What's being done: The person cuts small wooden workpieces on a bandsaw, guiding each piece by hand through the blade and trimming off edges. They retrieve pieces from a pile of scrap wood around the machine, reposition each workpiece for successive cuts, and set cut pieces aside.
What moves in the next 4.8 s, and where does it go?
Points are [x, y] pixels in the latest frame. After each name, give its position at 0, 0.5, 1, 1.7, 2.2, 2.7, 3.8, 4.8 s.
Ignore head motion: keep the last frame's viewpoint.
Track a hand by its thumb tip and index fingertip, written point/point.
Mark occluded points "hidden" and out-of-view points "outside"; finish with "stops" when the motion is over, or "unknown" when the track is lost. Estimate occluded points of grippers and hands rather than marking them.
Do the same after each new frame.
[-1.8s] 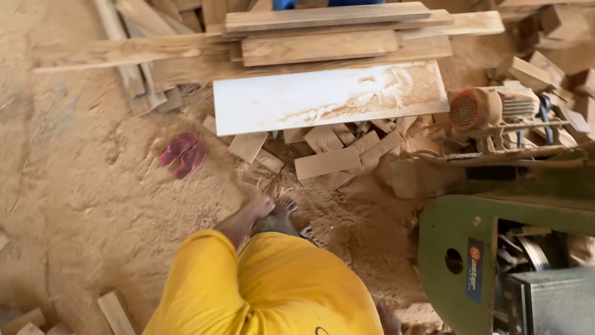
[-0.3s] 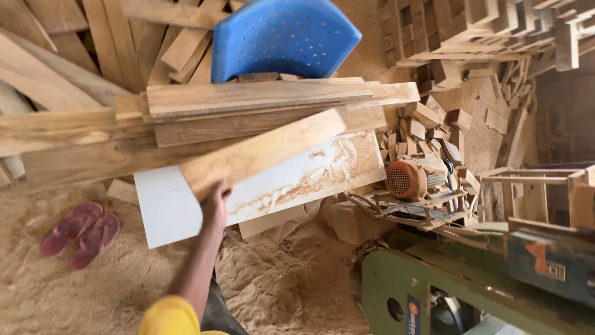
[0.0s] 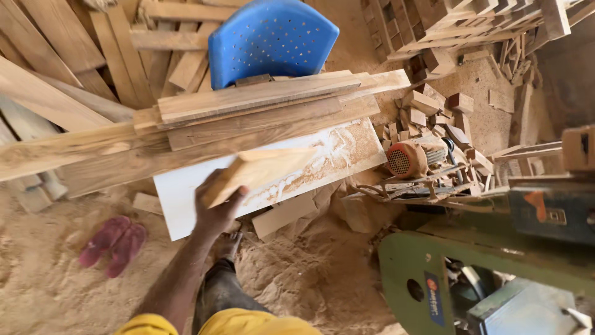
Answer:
wooden plank workpiece: [256, 171] [351, 280] outside outside outside outside outside outside
left hand: [244, 187]/[236, 172] [345, 232]/[339, 223] outside/[418, 321] outside outside/[484, 325] outside/[485, 318] outside/[490, 306] outside/[544, 328]
right hand: [317, 309]/[321, 304] outside outside outside outside outside outside outside

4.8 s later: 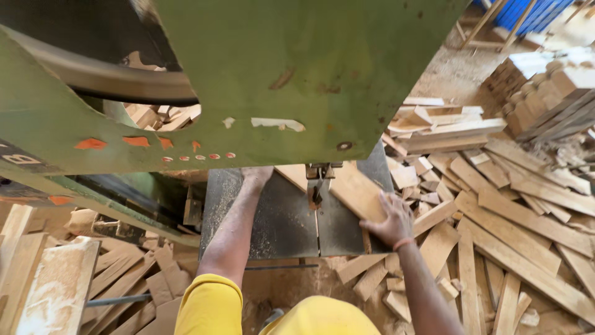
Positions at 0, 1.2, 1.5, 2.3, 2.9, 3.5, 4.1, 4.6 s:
wooden plank workpiece: [358, 193] [322, 256] [338, 250] [368, 271] [345, 248] [345, 238] [343, 234] [342, 233]
long angled plank offcut: [291, 175] [233, 214] stops
left hand: [278, 147]/[269, 137] [290, 286]/[290, 232] [287, 274]/[294, 239] [309, 279]/[307, 266] [311, 231]/[303, 220] [308, 219]/[302, 211] [306, 216]/[302, 208] [305, 214]/[300, 206]
right hand: [362, 223]/[381, 192] [352, 282]/[358, 234] [363, 277]/[371, 274] [389, 289]/[399, 271] [358, 291]/[377, 257] [362, 283]/[370, 248] [360, 280]/[368, 244] [358, 277]/[366, 244]

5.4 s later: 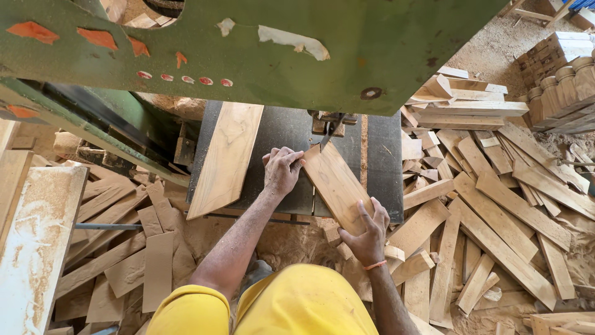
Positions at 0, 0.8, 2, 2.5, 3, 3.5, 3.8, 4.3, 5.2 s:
wooden plank workpiece: [338, 188] [338, 183] [339, 175] [338, 182] [340, 173] [340, 178] [340, 171] [340, 164] [352, 147]
left hand: [304, 162]/[302, 154] [305, 158]/[303, 150] [304, 155]/[299, 148] [303, 161]/[299, 154] [304, 153]/[298, 146] [303, 159]/[299, 152] [303, 154]/[297, 146] [303, 151]/[295, 144] [294, 128]/[287, 130]
right hand: [342, 232]/[359, 203] [342, 227]/[358, 199] [348, 216]/[359, 187] [344, 225]/[356, 198] [348, 212]/[359, 183] [347, 220]/[359, 193] [351, 209]/[360, 179] [355, 200]/[359, 170] [353, 177]/[360, 151]

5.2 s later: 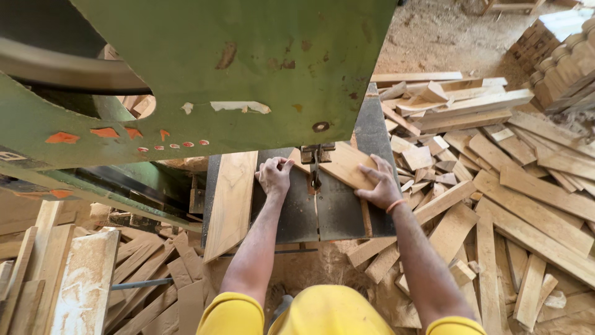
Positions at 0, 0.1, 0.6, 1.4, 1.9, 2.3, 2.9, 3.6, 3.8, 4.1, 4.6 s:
wooden plank workpiece: [351, 167] [352, 170] [341, 203] [338, 202] [338, 198] [339, 199] [337, 198] [336, 195] stops
left hand: [293, 160]/[287, 163] [290, 166]/[286, 169] [326, 231]/[314, 211] [325, 225]/[315, 204] [326, 220]/[316, 200] [325, 219]/[317, 200] [324, 221]/[317, 202] [324, 216]/[317, 198] [324, 214]/[316, 197] [325, 211]/[316, 195] [324, 208]/[316, 193]
right hand: [358, 196]/[360, 169] [359, 202]/[363, 175] [331, 250]/[353, 218] [325, 247]/[347, 217] [324, 239]/[347, 214] [323, 239]/[347, 213] [322, 243]/[348, 216] [321, 236]/[346, 211] [320, 234]/[345, 209] [323, 232]/[344, 206] [326, 228]/[344, 201]

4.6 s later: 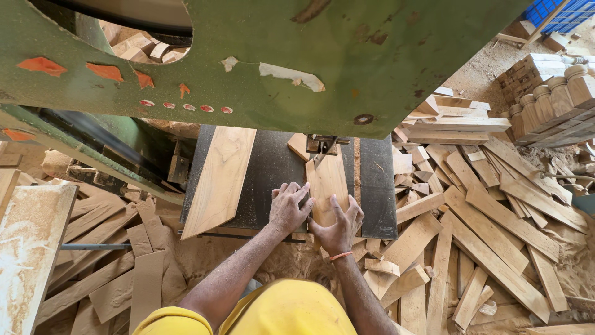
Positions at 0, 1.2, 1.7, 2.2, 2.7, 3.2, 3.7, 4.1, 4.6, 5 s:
wooden plank workpiece: [328, 185] [329, 180] [329, 178] [330, 174] [328, 172] [328, 169] [329, 172] [329, 174] [328, 171] [329, 167]
left hand: [313, 200]/[306, 184] [309, 190]/[308, 178] [305, 190]/[307, 177] [304, 191]/[307, 178] [305, 207]/[304, 197] [321, 230]/[310, 204] [324, 219]/[311, 201] [318, 215]/[311, 200] [316, 210]/[310, 197] [313, 204]/[309, 193]
right hand: [310, 220]/[333, 197] [314, 211]/[333, 184] [314, 206]/[332, 180] [313, 200]/[332, 176] [312, 195]/[332, 171] [311, 190]/[332, 168] [326, 193]/[341, 172] [334, 195]/[345, 176] [333, 192]/[345, 174] [331, 189]/[345, 172]

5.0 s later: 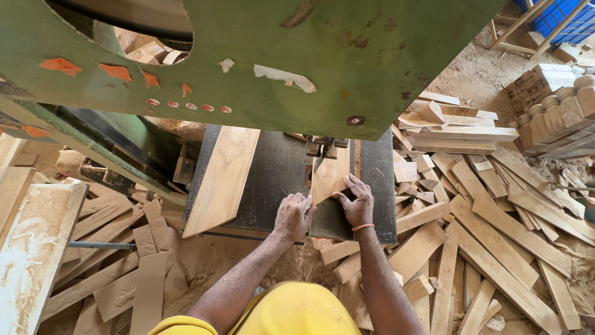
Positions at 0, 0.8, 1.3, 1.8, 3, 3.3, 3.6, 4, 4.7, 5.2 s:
wooden plank workpiece: [330, 172] [331, 167] [336, 161] [339, 157] [349, 171] [343, 167] [338, 165] stops
thin wooden sliver: hidden hidden hidden [312, 167] [301, 149] stops
left hand: [314, 208]/[310, 197] [311, 200]/[306, 198] [310, 187]/[305, 187] [307, 176]/[308, 174] [282, 204]/[279, 202] [282, 200]/[277, 199] stops
right hand: [332, 194]/[346, 177] [335, 192]/[346, 179] [335, 182]/[342, 167] [335, 172]/[339, 159] [372, 176]/[350, 143] [362, 165]/[346, 140] [355, 162]/[344, 136] [356, 163]/[339, 136] [355, 171]/[340, 139] [356, 174]/[345, 139]

